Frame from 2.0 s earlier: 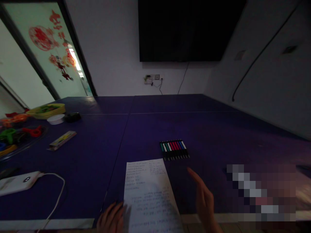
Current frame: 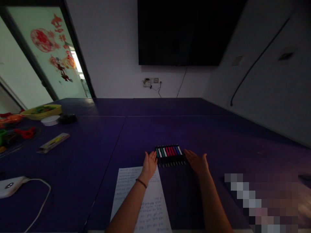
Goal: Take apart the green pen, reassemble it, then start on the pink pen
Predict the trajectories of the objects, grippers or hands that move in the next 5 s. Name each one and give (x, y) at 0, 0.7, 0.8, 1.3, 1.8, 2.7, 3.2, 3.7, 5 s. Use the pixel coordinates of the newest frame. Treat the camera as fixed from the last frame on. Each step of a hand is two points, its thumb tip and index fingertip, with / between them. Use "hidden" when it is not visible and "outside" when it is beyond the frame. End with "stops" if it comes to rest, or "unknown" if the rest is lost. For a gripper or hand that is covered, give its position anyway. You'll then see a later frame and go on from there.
left hand: (145, 153)/(154, 150) (145, 153)/(153, 149) (141, 153)/(150, 149) (133, 155)/(143, 149) (133, 154)/(143, 149) (139, 151)/(150, 149) (110, 138)/(122, 133) (107, 150)/(115, 147) (121, 147)/(131, 146)
right hand: (204, 153)/(189, 149) (208, 154)/(191, 149) (210, 157)/(193, 149) (211, 159)/(195, 151) (210, 159)/(195, 151) (210, 156)/(193, 151) (211, 153)/(194, 148) (208, 154)/(191, 149) (205, 153)/(189, 149)

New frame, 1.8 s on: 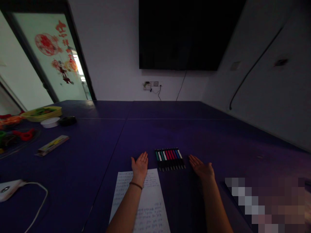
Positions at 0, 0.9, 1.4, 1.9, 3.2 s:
left hand: (132, 157)/(142, 153) (139, 154)/(150, 152) (109, 141)/(122, 136) (107, 153)/(115, 151) (120, 151)/(131, 150)
right hand: (211, 163)/(195, 155) (210, 160)/(193, 155) (211, 157)/(193, 152) (208, 158)/(191, 153) (205, 157)/(189, 152)

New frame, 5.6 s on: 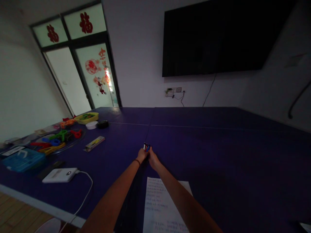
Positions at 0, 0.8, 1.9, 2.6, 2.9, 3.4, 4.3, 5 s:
bunch of colored pens: (147, 148) (146, 152) (147, 154) stops
left hand: (149, 154)/(149, 153) (146, 158)/(148, 152) (143, 161)/(145, 154) (144, 162)/(145, 154) (144, 161)/(143, 160) (142, 160)/(142, 162) (177, 180)/(178, 182) (175, 182)/(177, 179)
right hand: (150, 147)/(142, 149) (148, 151)/(144, 151) (146, 163)/(146, 156) (149, 163)/(149, 156) (179, 181)/(175, 171) outside (191, 163)/(175, 164) (191, 167)/(174, 167)

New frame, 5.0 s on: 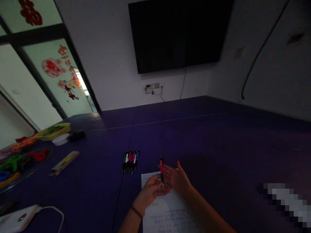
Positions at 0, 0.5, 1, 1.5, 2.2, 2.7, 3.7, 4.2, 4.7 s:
left hand: (163, 183)/(165, 178) (155, 172)/(164, 175) (162, 182)/(163, 175) (161, 182)/(161, 171) (159, 179)/(162, 171) (160, 181)/(159, 172) (162, 181)/(161, 177) (163, 181)/(161, 181) (159, 177)/(159, 180)
right hand: (176, 161)/(161, 166) (176, 162)/(159, 166) (174, 162)/(159, 167) (174, 162)/(159, 166) (173, 162)/(158, 166) (172, 163)/(159, 167) (169, 168)/(175, 182) (169, 168)/(175, 180) unknown

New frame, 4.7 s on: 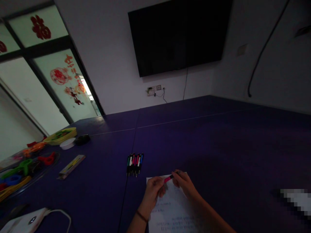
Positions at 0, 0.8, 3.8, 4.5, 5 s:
pink pen with black grip: (168, 179) (167, 176) (163, 174) stops
left hand: (163, 180)/(164, 184) (163, 178)/(164, 182) (159, 177)/(159, 176) stops

